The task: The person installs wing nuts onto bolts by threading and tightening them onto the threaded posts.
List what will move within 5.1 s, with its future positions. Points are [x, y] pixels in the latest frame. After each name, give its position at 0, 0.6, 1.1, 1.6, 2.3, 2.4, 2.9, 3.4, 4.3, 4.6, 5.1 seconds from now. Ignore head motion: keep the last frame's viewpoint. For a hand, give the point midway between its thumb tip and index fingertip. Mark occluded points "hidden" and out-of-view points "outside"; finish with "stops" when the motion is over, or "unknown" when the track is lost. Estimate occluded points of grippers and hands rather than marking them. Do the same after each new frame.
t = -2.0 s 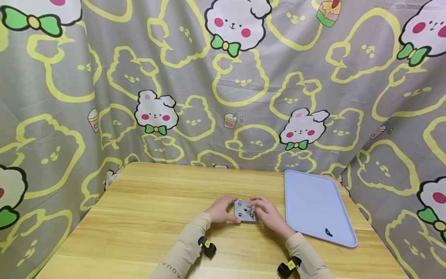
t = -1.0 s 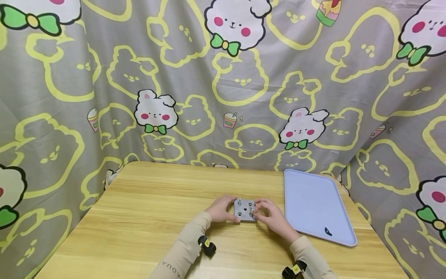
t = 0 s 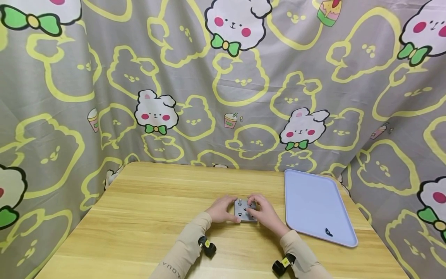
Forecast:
right hand: [248, 209] [252, 208] [251, 208] [258, 214] [251, 212] [249, 212] [246, 214] [246, 216] [257, 215] [255, 215] [248, 211]

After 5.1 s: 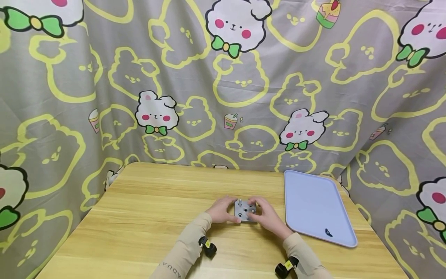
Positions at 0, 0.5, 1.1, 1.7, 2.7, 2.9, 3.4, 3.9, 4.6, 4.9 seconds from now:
right hand: [248, 211] [249, 209] [251, 210] [258, 216] [247, 210] [248, 210] [248, 212] [258, 211] [254, 216] [249, 213]

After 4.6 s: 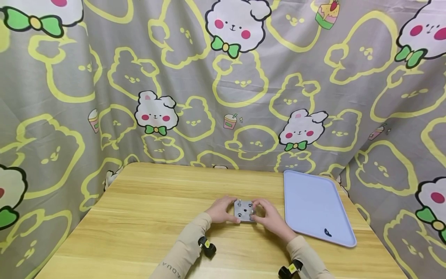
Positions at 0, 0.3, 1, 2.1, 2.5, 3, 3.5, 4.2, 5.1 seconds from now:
right hand: [253, 216] [249, 213] [246, 210] [256, 216] [251, 213] [247, 211] [247, 212] [257, 214] [248, 213]

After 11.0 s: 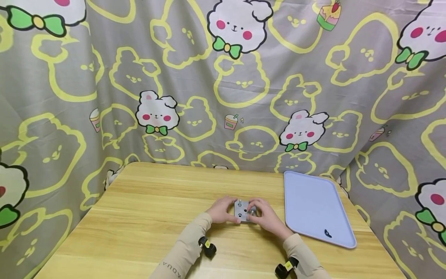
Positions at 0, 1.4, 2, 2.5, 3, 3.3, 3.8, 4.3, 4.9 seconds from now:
right hand: [248, 216] [249, 213] [247, 215] [249, 217] [254, 220] [257, 219] [251, 216] stops

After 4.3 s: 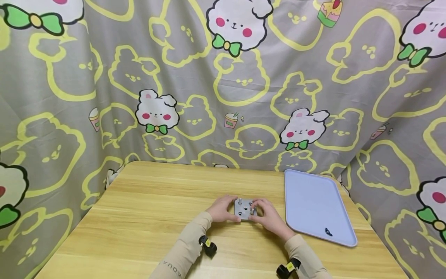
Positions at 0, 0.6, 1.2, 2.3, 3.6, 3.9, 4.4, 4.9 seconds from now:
black wing nut: [328, 232] [328, 232] [328, 232] [328, 232] [329, 230] [328, 230] [327, 229] [321, 213]
right hand: [250, 215] [252, 215] [252, 214] [280, 210] [329, 231] [330, 234] [330, 234] [323, 217]

